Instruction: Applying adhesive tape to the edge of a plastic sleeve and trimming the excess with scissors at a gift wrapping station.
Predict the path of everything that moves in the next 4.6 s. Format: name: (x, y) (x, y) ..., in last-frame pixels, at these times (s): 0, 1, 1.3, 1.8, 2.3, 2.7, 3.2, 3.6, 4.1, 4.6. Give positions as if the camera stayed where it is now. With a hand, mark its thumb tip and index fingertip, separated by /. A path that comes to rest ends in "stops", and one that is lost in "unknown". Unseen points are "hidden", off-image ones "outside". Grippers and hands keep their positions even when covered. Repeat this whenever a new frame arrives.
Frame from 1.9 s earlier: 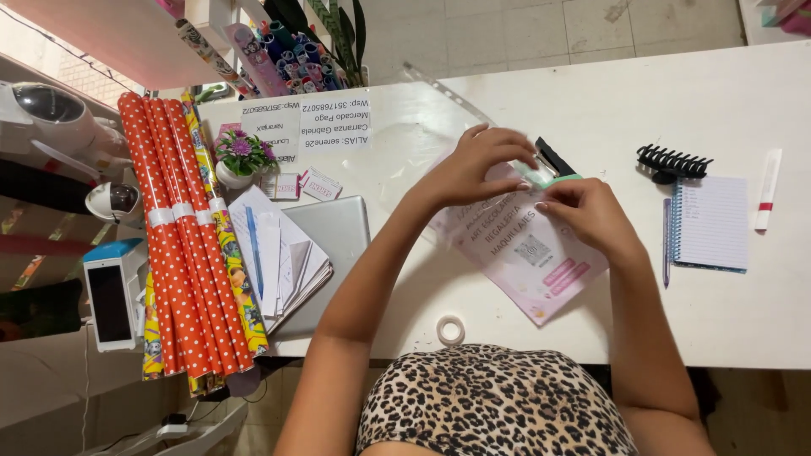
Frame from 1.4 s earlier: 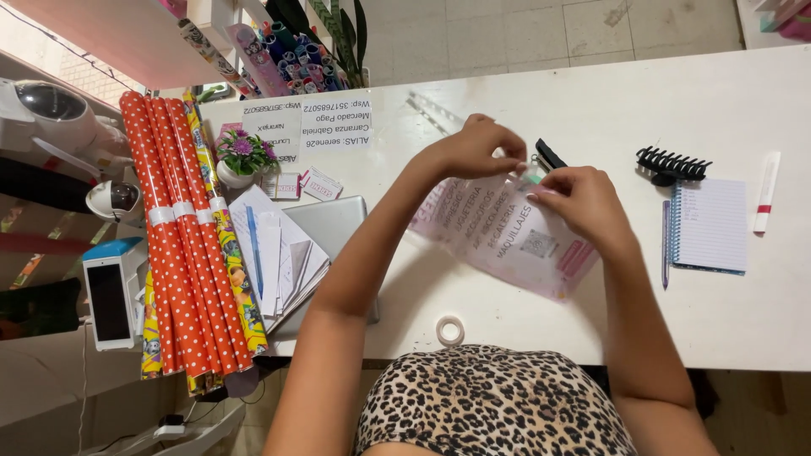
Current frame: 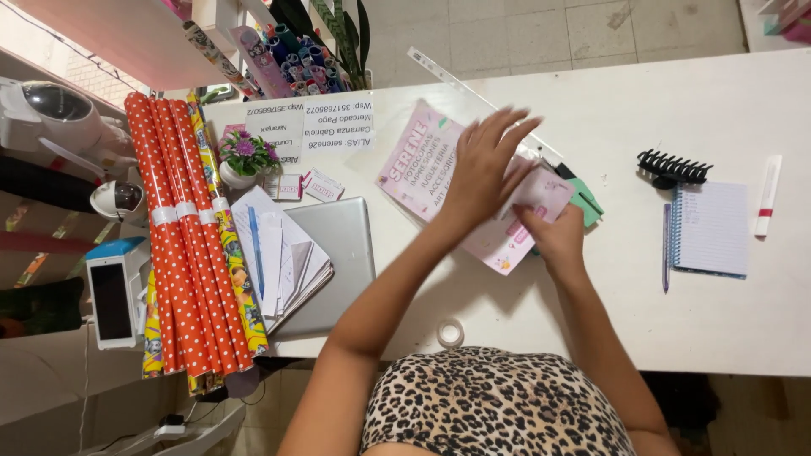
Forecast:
pink printed flyer: (466, 187) (445, 199) (450, 188) (463, 170) (471, 168) (471, 179) (460, 176) (456, 172) (460, 171) (436, 182)
clear plastic sleeve: (469, 158) (441, 178) (450, 173) (462, 162) (470, 159) (474, 170) (466, 164) (463, 161) (464, 161) (443, 174)
left hand: (537, 161)/(537, 119) (468, 233)/(473, 221) (465, 237)/(466, 215) (437, 231)/(437, 224) (447, 226)/(459, 227) (418, 198)/(428, 210) (465, 227)/(433, 186) (473, 256)/(470, 226) (472, 233)/(483, 211) (490, 190)/(479, 157)
right hand: (517, 208)/(527, 207) (471, 232)/(477, 216) (485, 225)/(489, 207) (452, 266)/(457, 226) (448, 241)/(467, 246) (455, 259)/(456, 262) (461, 257)/(459, 257) (479, 258)/(470, 232) (464, 227)/(459, 195) (429, 242)/(435, 223)

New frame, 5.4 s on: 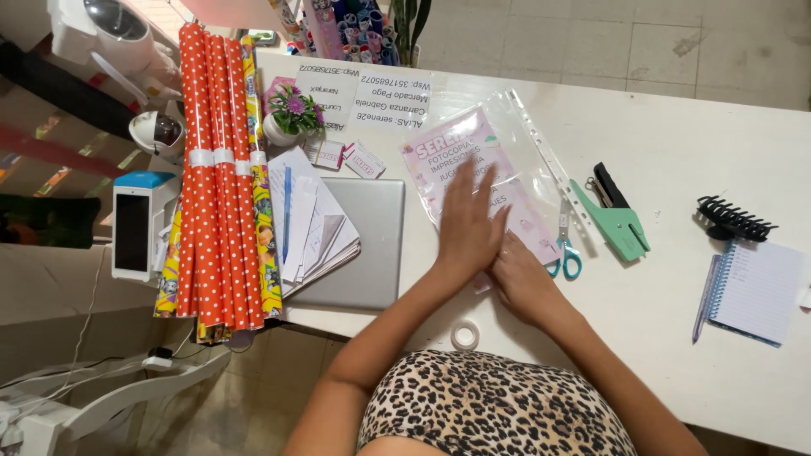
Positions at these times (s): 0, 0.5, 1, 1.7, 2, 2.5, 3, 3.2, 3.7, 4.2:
pink printed flyer: (479, 190) (478, 200) (481, 210) (573, 318) (598, 328) (630, 289) (615, 269) (617, 282) (618, 274) (634, 274)
clear plastic sleeve: (497, 187) (491, 194) (501, 205) (592, 332) (618, 340) (636, 300) (633, 281) (654, 293) (657, 281) (676, 283)
left hand: (507, 205)/(493, 165) (504, 302)/(491, 240) (478, 268)/(489, 261) (525, 246)/(546, 232) (552, 236)/(556, 220) (537, 189)/(541, 191) (547, 188)/(547, 171) (572, 235)/(577, 186) (543, 199)/(549, 199) (592, 243)/(589, 243)
right hand: (480, 269)/(475, 253) (561, 267)/(541, 231) (557, 251)/(552, 247) (740, 308)/(775, 304) (730, 319)/(797, 297) (760, 269)/outside (779, 250)/outside (757, 253)/outside (770, 254)/outside (719, 266)/(795, 235)

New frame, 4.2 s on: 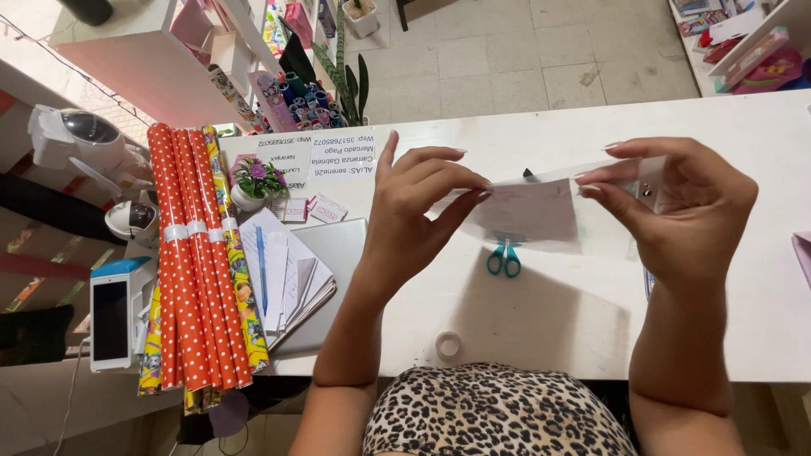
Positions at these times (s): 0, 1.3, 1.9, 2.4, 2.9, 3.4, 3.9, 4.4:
pink printed flyer: (522, 210) (516, 228) (512, 230) (485, 211) (493, 211) (469, 225) (440, 252) (423, 264)
clear plastic sleeve: (551, 208) (532, 224) (530, 211) (501, 204) (499, 207) (472, 220) (442, 248) (426, 261)
left hand: (485, 194)/(482, 194) (512, 220)/(508, 160) (477, 179)/(468, 174) (458, 181)/(454, 181) (457, 188)/(458, 190) (451, 211)/(455, 201) (428, 244)/(417, 230) (386, 247)/(388, 246)
right hand: (577, 189)/(611, 152) (550, 207)/(564, 160) (551, 190)/(559, 174) (523, 196)/(521, 189) (525, 187)/(527, 183) (489, 207)/(487, 208) (456, 222)/(451, 222) (439, 236)/(433, 223)

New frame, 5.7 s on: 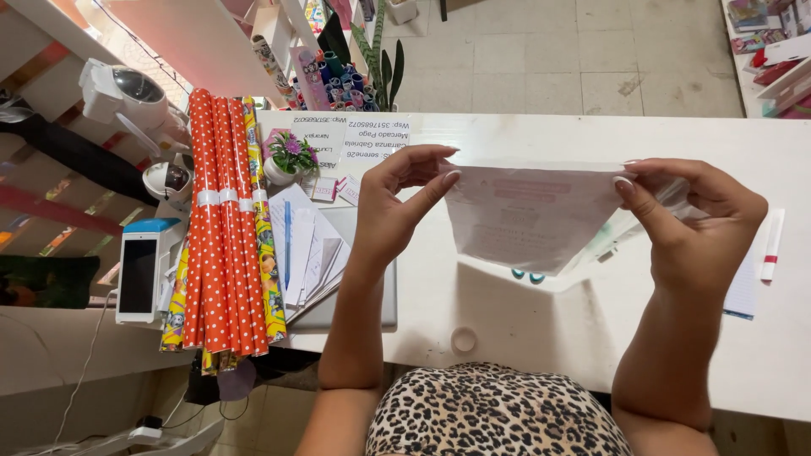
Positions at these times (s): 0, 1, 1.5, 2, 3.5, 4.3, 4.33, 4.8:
pink printed flyer: (526, 218) (489, 187) (463, 222) (489, 261) (560, 237) (546, 205) (547, 205) (535, 203)
clear plastic sleeve: (545, 223) (508, 188) (478, 213) (500, 248) (564, 215) (548, 216) (549, 215) (531, 224)
left hand: (456, 177)/(454, 154) (442, 224)/(440, 219) (489, 287)/(493, 286) (535, 336)/(535, 320) (446, 241)/(448, 234) (424, 189)/(427, 184) (424, 188)/(426, 184) (423, 215)/(425, 205)
right hand: (616, 177)/(633, 166) (585, 208)/(581, 219) (558, 252)/(571, 246) (559, 256)/(566, 244) (669, 220)/(674, 214) (665, 207)/(669, 198) (667, 211)/(669, 200) (638, 250)/(646, 238)

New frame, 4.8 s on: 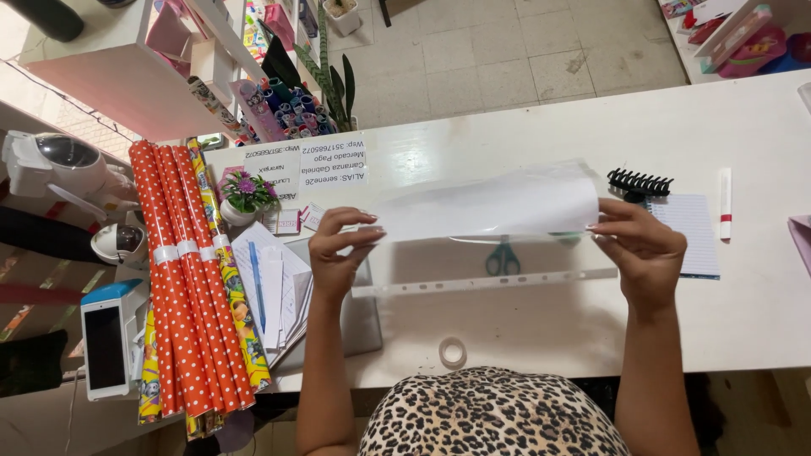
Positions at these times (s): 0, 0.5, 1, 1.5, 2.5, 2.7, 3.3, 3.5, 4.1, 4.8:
pink printed flyer: (488, 209) (463, 240) (462, 242) (473, 247) (476, 245) (477, 247) (477, 246) (477, 245) (473, 241) (472, 239)
clear plastic sleeve: (488, 231) (465, 252) (466, 254) (473, 248) (477, 244) (478, 246) (478, 245) (478, 243) (474, 240) (472, 238)
left hand: (381, 238)/(380, 230) (397, 284)/(403, 282) (394, 292)/(404, 287) (398, 292)/(403, 285) (402, 277)/(397, 280) (404, 277)/(396, 275) (424, 284)/(428, 276) (451, 298)/(460, 290) (464, 305)/(469, 281) (462, 304)/(466, 280)
right hand: (595, 238)/(600, 225) (552, 277)/(547, 263) (552, 285)/(543, 280) (558, 289)/(552, 284) (561, 272)/(560, 274) (561, 276)/(561, 282) (559, 275)/(569, 272) (549, 281)/(554, 282) (499, 300)/(494, 289) (456, 362)/(451, 341)

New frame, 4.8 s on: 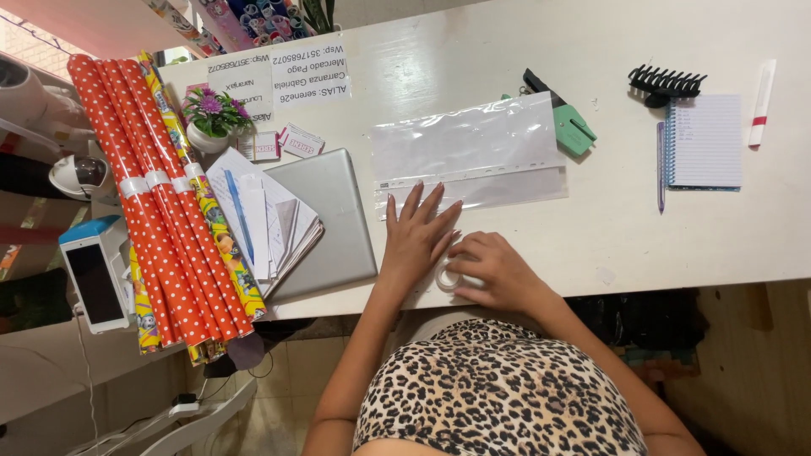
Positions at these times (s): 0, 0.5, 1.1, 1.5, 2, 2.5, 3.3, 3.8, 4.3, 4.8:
roll of adhesive tape: (449, 276) (476, 246) (508, 228) stops
green and black stapler: (565, 120) (565, 120) (565, 120) (565, 120) (565, 120) (565, 120) (559, 110) (515, 166) stops
left hand: (457, 230)/(462, 205) (458, 236)/(463, 212) (452, 213)/(451, 187) (452, 209)/(450, 184) (438, 209)/(438, 182) (490, 241)/(499, 212) (490, 239)/(496, 208) (489, 238)/(493, 208) (489, 238)/(494, 206) (449, 213)/(442, 177)
right hand: (450, 290)/(446, 269) (486, 256)/(487, 250) (514, 244)/(512, 229) (535, 183)/(558, 166) (542, 193)/(553, 192) (544, 201)/(551, 202) (564, 138)/(579, 99) (541, 190)/(536, 155) (535, 194)/(542, 168) (537, 193)/(546, 162)

